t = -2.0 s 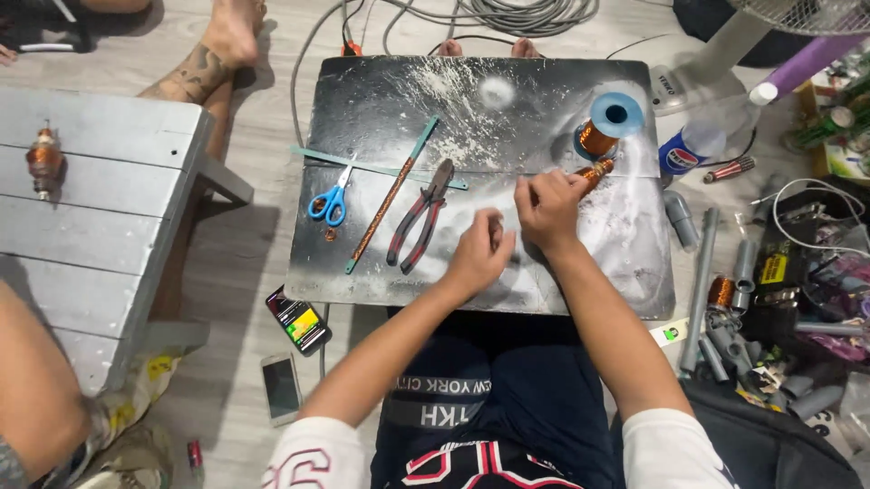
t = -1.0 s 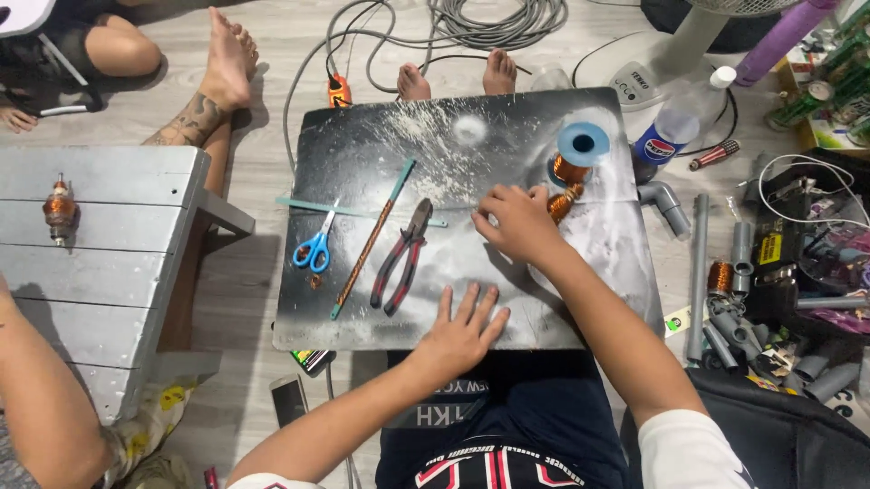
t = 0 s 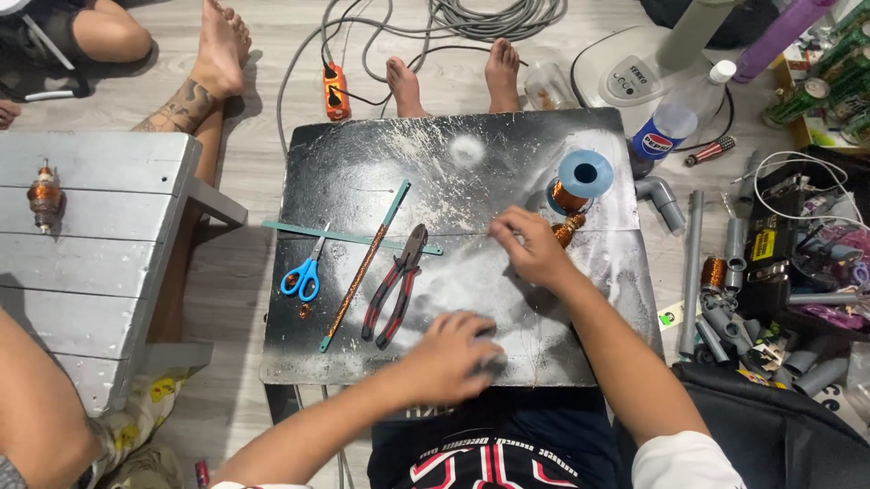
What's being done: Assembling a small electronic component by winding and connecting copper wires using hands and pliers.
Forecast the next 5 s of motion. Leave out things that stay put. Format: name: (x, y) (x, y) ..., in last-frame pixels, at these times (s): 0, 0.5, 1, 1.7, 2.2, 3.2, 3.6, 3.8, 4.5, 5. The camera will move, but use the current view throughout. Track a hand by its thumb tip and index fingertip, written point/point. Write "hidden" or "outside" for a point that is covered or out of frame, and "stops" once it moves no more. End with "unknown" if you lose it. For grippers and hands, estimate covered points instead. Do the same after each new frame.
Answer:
left hand: (487, 380)/(499, 357) (495, 234)/(498, 225) (478, 225)/(483, 231) (487, 235)/(489, 233) (489, 242)/(484, 240) (463, 223)/(461, 230) (473, 232)/(477, 224) (473, 232)/(476, 223) (488, 242)/(487, 225) (485, 236)/(484, 231)
right hand: (492, 227)/(489, 236) (498, 239)/(492, 247) (499, 233)/(493, 232) (494, 241)/(490, 237) (490, 241)/(490, 234) (483, 248)/(498, 260) (514, 221)/(528, 247) (503, 229)/(509, 231) (496, 239)/(495, 244) (492, 238)/(495, 228)

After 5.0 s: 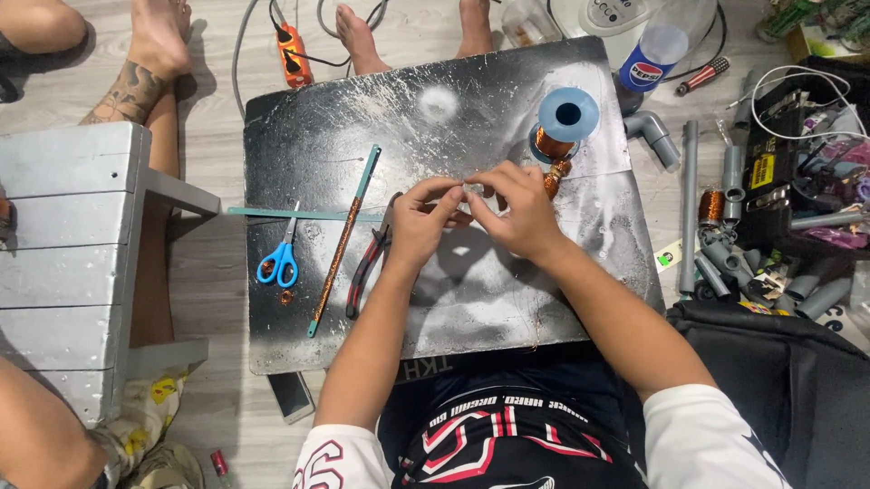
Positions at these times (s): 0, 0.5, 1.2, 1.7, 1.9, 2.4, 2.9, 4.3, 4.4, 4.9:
left hand: (458, 190)/(458, 184) (465, 193)/(470, 193) (461, 203)/(463, 211) (456, 192)/(461, 186) (456, 188)/(463, 190) (463, 189)/(466, 189) (455, 195)/(460, 206) (460, 191)/(472, 192) (462, 190)/(471, 192) (470, 194)/(465, 195)
right hand: (464, 191)/(466, 181) (472, 189)/(471, 185) (478, 191)/(478, 188) (484, 182)/(483, 180) (473, 191)/(473, 188) (471, 192)/(473, 189) (478, 189)/(476, 188) (468, 187)/(469, 177) (470, 186)/(472, 175) (493, 165)/(481, 204)

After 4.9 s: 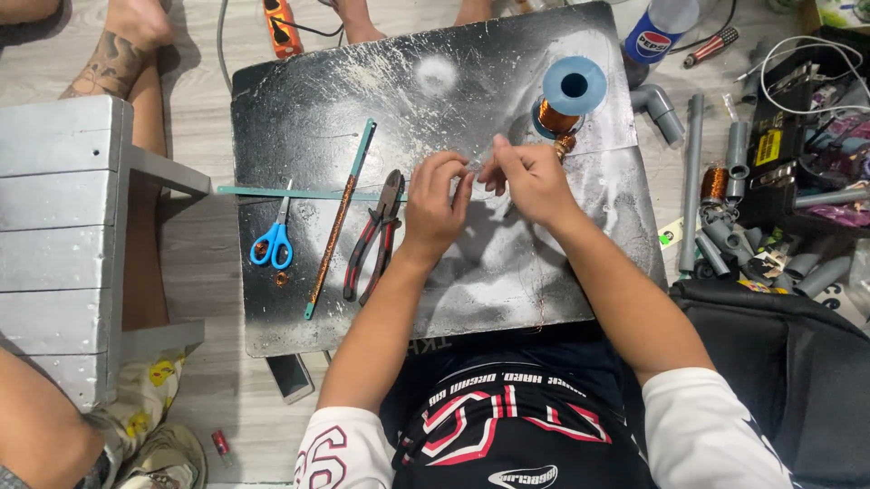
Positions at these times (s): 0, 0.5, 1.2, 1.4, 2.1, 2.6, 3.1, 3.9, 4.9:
left hand: (472, 172)/(467, 173) (457, 166)/(459, 172) (445, 163)/(445, 159) (442, 161)/(441, 149) (462, 174)/(471, 172) (462, 174)/(464, 168) (465, 176)/(466, 169) (463, 169)/(464, 167) (461, 169)/(454, 161)
right hand: (497, 141)/(483, 183) (486, 169)/(475, 165) (495, 146)/(480, 136) (480, 165)/(475, 157) (480, 165)/(485, 181) (483, 169)/(479, 172) (483, 156)/(481, 159) (467, 173)/(468, 164) (470, 174)/(467, 169)

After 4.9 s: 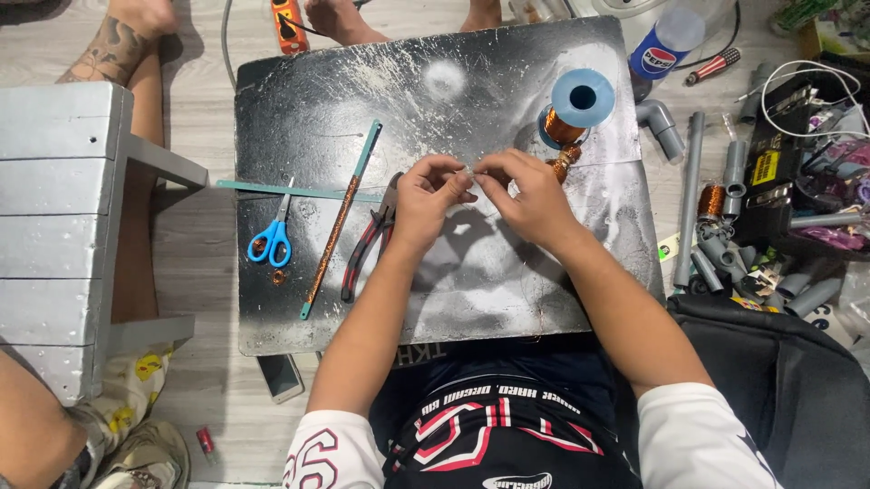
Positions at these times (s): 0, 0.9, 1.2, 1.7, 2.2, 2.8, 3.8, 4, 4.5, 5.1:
left hand: (468, 172)/(461, 164) (470, 170)/(470, 170) (472, 172)/(475, 171) (470, 172)/(472, 173) (472, 173)/(479, 184) (469, 171)/(473, 172) (465, 166)/(467, 160) (465, 166)/(471, 164) (463, 171)/(466, 168) (465, 166)/(465, 170)

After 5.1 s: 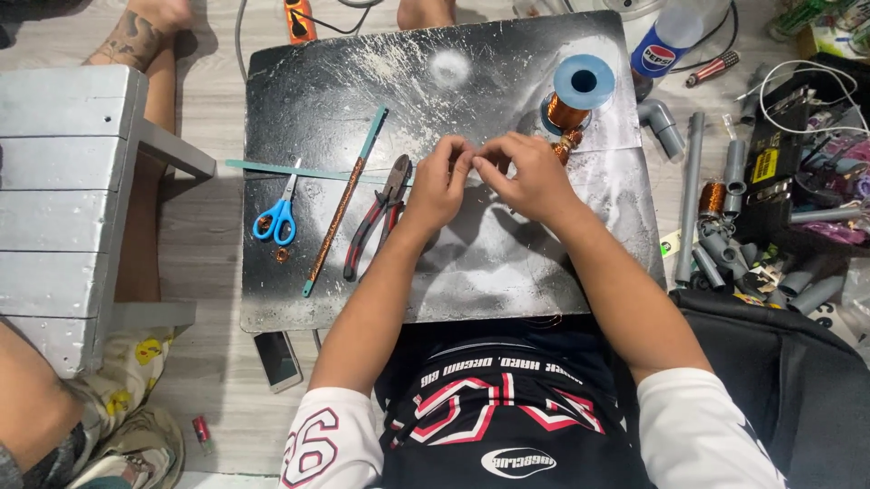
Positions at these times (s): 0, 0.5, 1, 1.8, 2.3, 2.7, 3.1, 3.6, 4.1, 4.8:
left hand: (470, 151)/(470, 156) (479, 156)/(484, 153) (475, 156)/(475, 150) (457, 143)/(457, 139) (471, 148)/(470, 145) (465, 144)/(466, 147) (473, 151)/(478, 148) (462, 143)/(470, 158) (459, 146)/(457, 148) (468, 153)/(456, 132)
right hand: (478, 162)/(480, 157) (485, 147)/(483, 140) (483, 153)/(483, 148) (471, 168)/(475, 164) (477, 162)/(481, 160) (478, 162)/(482, 164) (487, 147)/(488, 152) (477, 153)/(482, 153) (476, 156)/(474, 151) (492, 139)/(494, 127)

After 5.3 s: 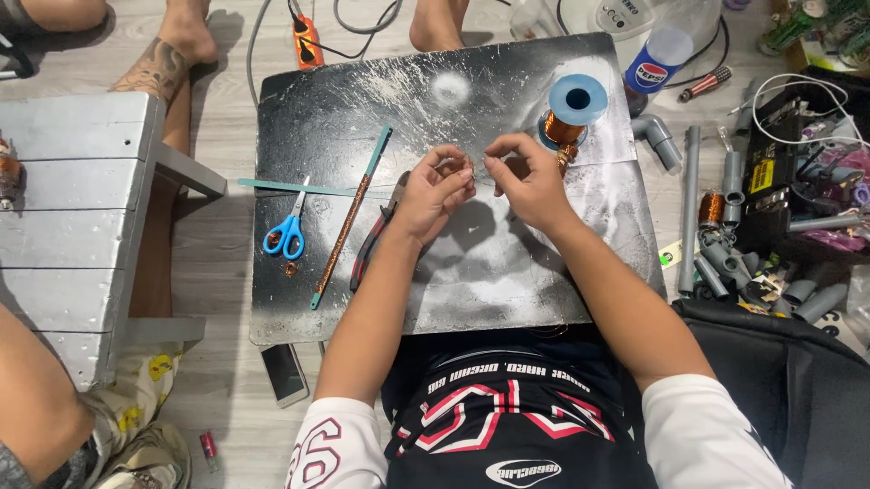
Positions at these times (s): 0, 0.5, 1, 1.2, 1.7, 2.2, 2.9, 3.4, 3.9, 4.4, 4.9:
thin copper wire strand: (478, 162) (479, 167) (483, 172) (481, 174) (472, 175) (472, 169) (466, 169) (456, 191) (470, 182) (467, 168) (470, 163)
left hand: (467, 172)/(458, 152) (469, 173)/(461, 155) (473, 179)/(463, 156) (474, 177)/(465, 159) (468, 168)/(469, 167) (464, 160)/(471, 160) (462, 159)/(462, 159) (460, 161)/(459, 161) (465, 194)/(462, 165) (449, 172)/(446, 153) (460, 173)/(455, 155)
right hand: (489, 158)/(489, 149) (487, 160)/(487, 151) (492, 167)/(486, 164) (494, 170)/(485, 169) (489, 178)/(476, 180) (485, 175)/(472, 174) (454, 190)/(465, 148) (457, 199)/(454, 190) (472, 174)/(470, 172) (482, 169)/(474, 162) (479, 162)/(473, 156)

